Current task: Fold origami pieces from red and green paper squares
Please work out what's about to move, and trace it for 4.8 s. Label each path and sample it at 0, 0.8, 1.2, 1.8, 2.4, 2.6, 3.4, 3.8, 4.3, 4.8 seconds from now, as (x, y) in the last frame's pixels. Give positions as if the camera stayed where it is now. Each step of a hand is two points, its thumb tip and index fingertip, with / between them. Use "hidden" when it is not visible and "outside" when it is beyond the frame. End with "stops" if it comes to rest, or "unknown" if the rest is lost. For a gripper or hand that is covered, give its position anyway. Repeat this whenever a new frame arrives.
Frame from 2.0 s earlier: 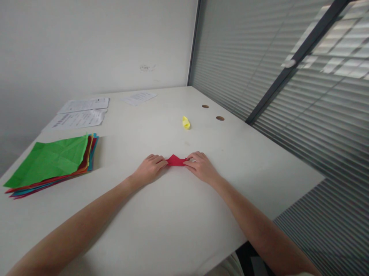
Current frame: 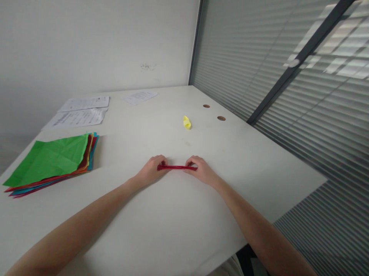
red folded origami paper: (177, 167) (178, 167) (177, 170) (177, 169) (176, 163) (173, 159) (168, 160) (167, 157) (165, 156) (162, 159)
left hand: (169, 168)/(166, 167) (170, 168)/(169, 170) (174, 170)/(173, 172) (172, 170)/(170, 173) (168, 159)/(165, 160) (171, 160)/(169, 159) (163, 150)/(158, 156) (171, 159)/(168, 161) (169, 158)/(167, 161) (175, 165)/(174, 171)
right hand: (183, 169)/(186, 168) (185, 168)/(184, 169) (183, 170)/(182, 172) (182, 171)/(185, 173) (184, 167)/(188, 170) (181, 163)/(184, 167) (170, 168)/(172, 172) (170, 167)/(173, 172) (170, 169)/(172, 174) (170, 169)/(173, 178)

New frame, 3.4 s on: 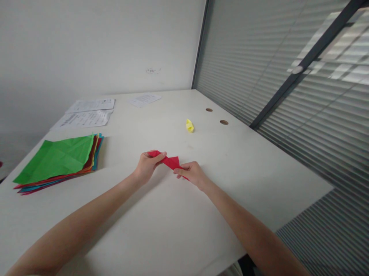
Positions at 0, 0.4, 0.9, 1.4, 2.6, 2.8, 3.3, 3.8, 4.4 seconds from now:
red folded origami paper: (171, 163) (170, 160) (169, 159) (165, 161) (163, 159) (160, 158) (158, 156) (160, 157) (161, 160)
left hand: (167, 153)/(161, 158) (174, 162)/(171, 164) (172, 160)/(170, 164) (179, 168)/(176, 174) (176, 166)/(174, 169) (174, 163)/(174, 166) (172, 159)/(173, 164) (176, 164)/(177, 163) (178, 168)/(178, 166)
right hand: (172, 171)/(174, 175) (173, 170)/(175, 175) (173, 172)/(175, 176) (172, 172)/(176, 181) (174, 170)/(172, 177) (174, 170)/(173, 174) (182, 169)/(174, 166) (182, 169)/(178, 169) (181, 165)/(181, 167)

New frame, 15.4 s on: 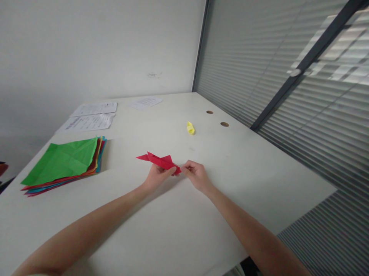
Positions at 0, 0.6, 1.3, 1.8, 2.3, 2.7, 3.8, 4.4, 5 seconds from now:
red folded origami paper: (163, 162) (160, 167) (165, 186) stops
left hand: (177, 167)/(176, 170) (165, 152)/(166, 153) (181, 172)/(182, 177) (179, 169)/(180, 178) (180, 170)/(181, 178) (180, 173)/(182, 180) (183, 173)/(182, 184) (179, 176)/(181, 181) (180, 172)/(180, 180)
right hand: (181, 168)/(183, 172) (180, 168)/(182, 174) (182, 173)/(177, 172) (183, 174)/(177, 174) (182, 175)/(177, 175) (182, 175)/(180, 177) (182, 171)/(182, 172) (185, 177)/(177, 176) (186, 175)/(180, 176)

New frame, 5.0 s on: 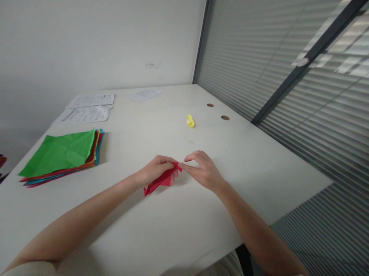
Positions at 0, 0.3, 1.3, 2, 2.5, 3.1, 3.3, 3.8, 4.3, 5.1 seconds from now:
red folded origami paper: (163, 178) (163, 177) (164, 177) (167, 176) (168, 172) (169, 166) (168, 164) (157, 163) (155, 165) (157, 169)
left hand: (179, 165)/(179, 172) (180, 164)/(178, 173) (173, 167)/(183, 172) (178, 161)/(178, 173) (180, 167)/(177, 175) (178, 166)/(176, 173) (175, 164)/(174, 171) (169, 150)/(169, 157) (167, 150)/(168, 157) (168, 152)/(167, 163)
right hand: (185, 168)/(178, 168) (183, 168)/(178, 168) (180, 168)/(180, 167) (180, 163)/(182, 166) (178, 164)/(182, 169) (178, 163)/(182, 168) (177, 163)/(180, 166) (168, 150)/(170, 152) (165, 149)/(167, 153) (165, 151)/(169, 156)

